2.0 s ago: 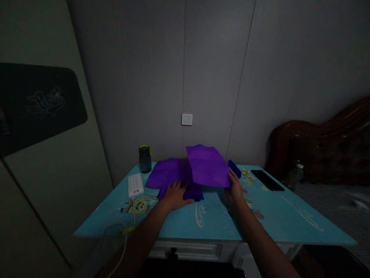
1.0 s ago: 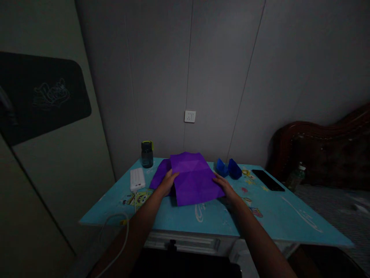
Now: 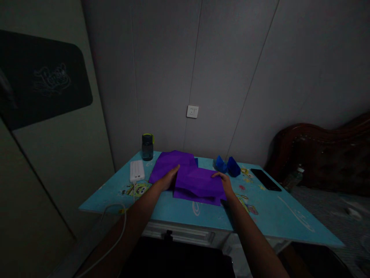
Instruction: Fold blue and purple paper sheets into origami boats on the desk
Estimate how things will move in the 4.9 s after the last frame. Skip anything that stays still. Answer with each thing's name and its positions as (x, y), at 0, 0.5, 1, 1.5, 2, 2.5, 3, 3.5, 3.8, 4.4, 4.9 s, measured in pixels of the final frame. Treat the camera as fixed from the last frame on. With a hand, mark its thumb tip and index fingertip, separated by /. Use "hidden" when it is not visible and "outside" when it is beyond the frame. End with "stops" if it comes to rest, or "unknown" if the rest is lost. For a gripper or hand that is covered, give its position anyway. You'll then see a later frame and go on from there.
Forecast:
purple paper sheet: (199, 185) (198, 182) (195, 183) (197, 184) (198, 188) (206, 195) (210, 200) (207, 202) (206, 203) (204, 202) (208, 203)
left hand: (180, 166)/(186, 169) (185, 174)/(186, 165) (184, 174)/(184, 165) (186, 178)/(186, 167) (180, 164)/(181, 161) (200, 189)/(202, 187) (204, 192)/(207, 189) (203, 191)/(207, 185) (204, 192)/(209, 187) (204, 195)/(210, 190) (204, 195)/(211, 190)
right hand: (214, 178)/(214, 177) (215, 171)/(211, 170) (207, 179)/(208, 174) (207, 176)/(209, 175) (207, 179)/(208, 177) (210, 184)/(211, 183) (216, 189)/(215, 187) (219, 199)/(206, 189) (217, 202)/(206, 191) (206, 212)/(207, 192) (223, 215)/(217, 201)

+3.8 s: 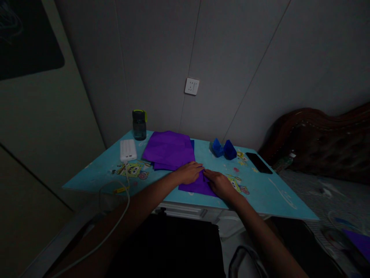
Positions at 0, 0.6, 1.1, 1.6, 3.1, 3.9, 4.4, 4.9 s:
purple paper sheet: (201, 184) (199, 183) (203, 184) (205, 184) (221, 183) (223, 181) (217, 178) (216, 178)
left hand: (199, 173)/(205, 169) (200, 176)/(206, 172) (200, 176)/(206, 172) (204, 177)/(207, 173) (213, 191)/(216, 188) (215, 199)/(221, 192) (214, 200)/(218, 194) (214, 199)/(221, 188)
right hand: (212, 183)/(201, 172) (201, 193)/(203, 174) (218, 196)/(213, 183) (218, 188)/(214, 184) (225, 184)/(219, 177) (238, 201)/(231, 196) (223, 177)/(224, 179) (219, 176)/(220, 178)

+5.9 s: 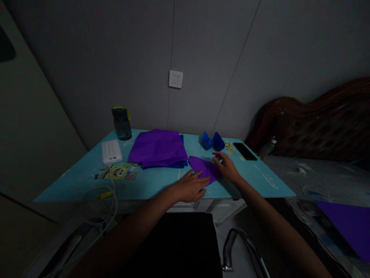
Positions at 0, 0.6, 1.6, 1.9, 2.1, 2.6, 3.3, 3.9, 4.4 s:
right hand: (216, 156)/(213, 156) (209, 166)/(216, 171) (214, 166)/(214, 168) (210, 168)/(211, 168) (210, 167)/(211, 169) (211, 166)/(208, 162) (208, 161)/(203, 156) (203, 161)/(203, 160) (207, 168)/(204, 166)

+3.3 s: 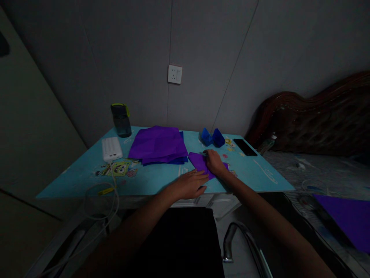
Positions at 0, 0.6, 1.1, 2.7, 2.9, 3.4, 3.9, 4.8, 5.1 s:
right hand: (208, 158)/(203, 153) (203, 158)/(203, 157) (207, 165)/(204, 163) (225, 174)/(215, 171) (225, 169)/(220, 165) (220, 164)/(215, 162) (222, 182)/(215, 174) (216, 176)/(211, 168) (219, 174)/(211, 168)

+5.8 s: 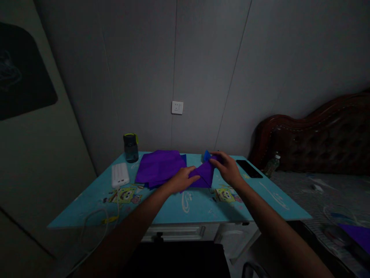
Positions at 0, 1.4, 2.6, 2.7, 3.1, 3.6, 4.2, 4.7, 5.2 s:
purple paper sheet: (202, 175) (189, 180) (191, 181) (191, 181) (195, 177) (193, 178) (193, 179) (194, 178) (191, 172)
left hand: (201, 176)/(201, 174) (191, 179)/(191, 171) (192, 182)/(193, 175) (192, 182)/(193, 175) (181, 189)/(187, 178) (176, 185)/(184, 177) (180, 187)/(185, 182) (180, 186)/(185, 179) (176, 174)/(179, 171)
right hand: (211, 160)/(210, 153) (196, 166)/(195, 163) (196, 164)/(191, 167) (197, 164)/(193, 168) (205, 162)/(201, 166) stops

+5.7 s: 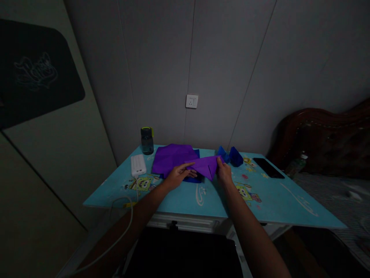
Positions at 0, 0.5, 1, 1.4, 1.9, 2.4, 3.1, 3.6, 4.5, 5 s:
left hand: (191, 171)/(195, 164) (192, 171)/(192, 163) (192, 172)/(195, 165) (193, 176)/(197, 168) (194, 179)/(198, 170) (195, 182)/(198, 171) (195, 178)/(198, 174) (196, 174)/(197, 176) (198, 176)/(194, 182) (196, 173)/(191, 181)
right hand: (218, 158)/(216, 163) (217, 158)/(216, 165) (216, 158)/(216, 164) (216, 160)/(217, 165) (217, 160)/(218, 162) (217, 160)/(217, 159) (223, 154)/(219, 165) (216, 157)/(213, 162) (209, 161)/(212, 158) (216, 157)/(214, 155)

